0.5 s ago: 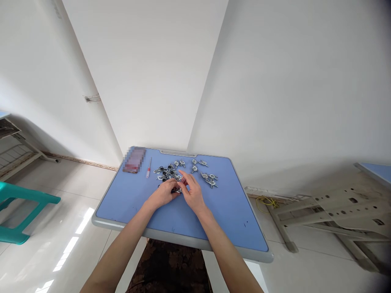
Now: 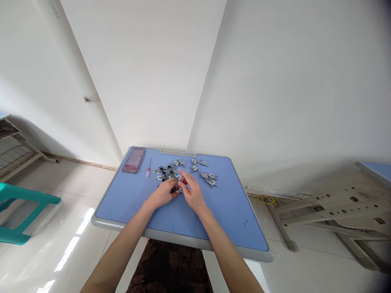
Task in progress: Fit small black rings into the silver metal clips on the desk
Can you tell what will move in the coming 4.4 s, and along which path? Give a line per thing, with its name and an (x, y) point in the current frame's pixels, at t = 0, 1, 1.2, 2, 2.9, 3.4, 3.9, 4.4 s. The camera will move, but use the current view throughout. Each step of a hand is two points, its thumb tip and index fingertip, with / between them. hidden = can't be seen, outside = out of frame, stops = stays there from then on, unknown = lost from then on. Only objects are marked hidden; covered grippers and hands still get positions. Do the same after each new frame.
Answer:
small red-handled screwdriver: (181, 182) (187, 182) (189, 179) (185, 189) (184, 186) (184, 184) (186, 187) (186, 189)
left hand: (178, 192)/(179, 191) (178, 193)/(179, 191) (177, 193)/(180, 191) (175, 190)/(177, 192) (176, 186)/(177, 189) stops
right hand: (181, 182)/(178, 170) (189, 179)/(187, 170) (190, 179)/(186, 173) (184, 188)/(181, 191) (185, 186)/(182, 188) (185, 182)/(182, 183) (188, 189)/(183, 187) (185, 190)/(185, 192)

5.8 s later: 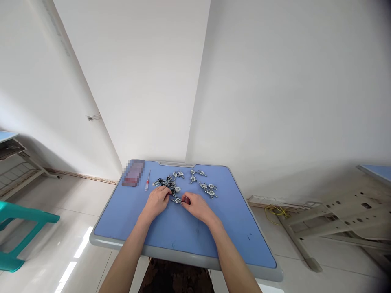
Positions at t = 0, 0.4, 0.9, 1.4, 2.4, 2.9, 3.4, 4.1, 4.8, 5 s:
left hand: (166, 194)/(171, 195) (170, 198)/(175, 198) (178, 202)/(179, 200) (178, 202)/(180, 203) (177, 203)/(180, 201) (176, 202)/(178, 201) (176, 200)/(181, 199) (173, 199)/(178, 199) stops
right hand: (184, 203)/(183, 204) (186, 203)/(184, 205) (184, 202)/(181, 202) (184, 202)/(181, 203) (183, 195)/(184, 200) (182, 199)/(184, 204) (181, 201)/(181, 202) (180, 201)/(179, 203) (178, 200)/(176, 198) (178, 199)/(177, 197)

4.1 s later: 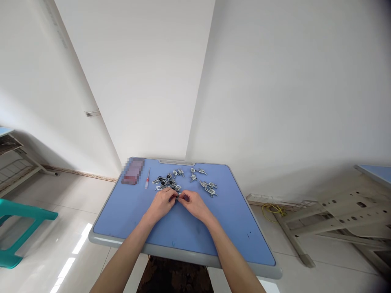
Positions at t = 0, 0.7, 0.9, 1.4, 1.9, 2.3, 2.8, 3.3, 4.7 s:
right hand: (180, 199)/(179, 202) (178, 198)/(176, 196) (178, 197)/(178, 195) (179, 197)/(178, 195) (181, 199)/(181, 197) (181, 201)/(182, 199) (182, 197)/(184, 199) (182, 199)/(182, 199) (184, 192)/(183, 189)

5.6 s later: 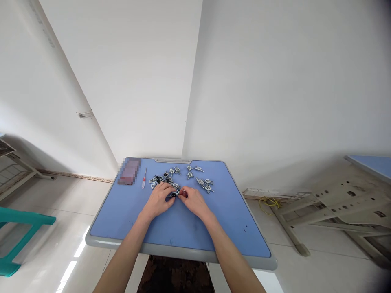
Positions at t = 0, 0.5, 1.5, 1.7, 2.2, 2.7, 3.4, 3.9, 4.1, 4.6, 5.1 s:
small red-handled screwdriver: (183, 193) hidden hidden (213, 188) (188, 197) (192, 188) (189, 191) (187, 192) stops
silver metal pulley clip: (208, 189) (208, 188) (208, 188) (206, 188) (183, 200) (180, 204) (180, 202) stops
left hand: (172, 196)/(177, 191) (176, 197)/(180, 191) (172, 188)/(177, 186) (170, 185)/(175, 184) (181, 202)/(184, 196) (182, 206)/(180, 202) (180, 205)/(181, 200) stops
right hand: (180, 196)/(180, 197) (206, 173)/(208, 185) (208, 184)/(210, 187) (206, 189)/(208, 190) (185, 199)/(186, 203) (192, 182)/(189, 182) (188, 183)/(186, 184) (185, 187)/(185, 187) (185, 188)/(184, 187) (185, 190)/(183, 189) (183, 192)/(179, 189)

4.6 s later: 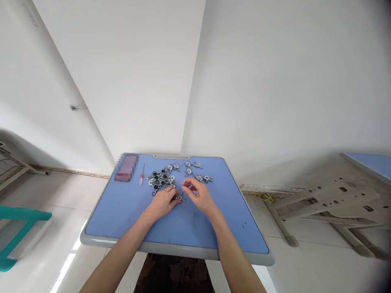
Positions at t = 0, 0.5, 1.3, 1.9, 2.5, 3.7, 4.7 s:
right hand: (184, 187)/(182, 186) (182, 189)/(177, 186) (183, 187)/(177, 178) (183, 186)/(176, 177) (182, 184)/(179, 176) stops

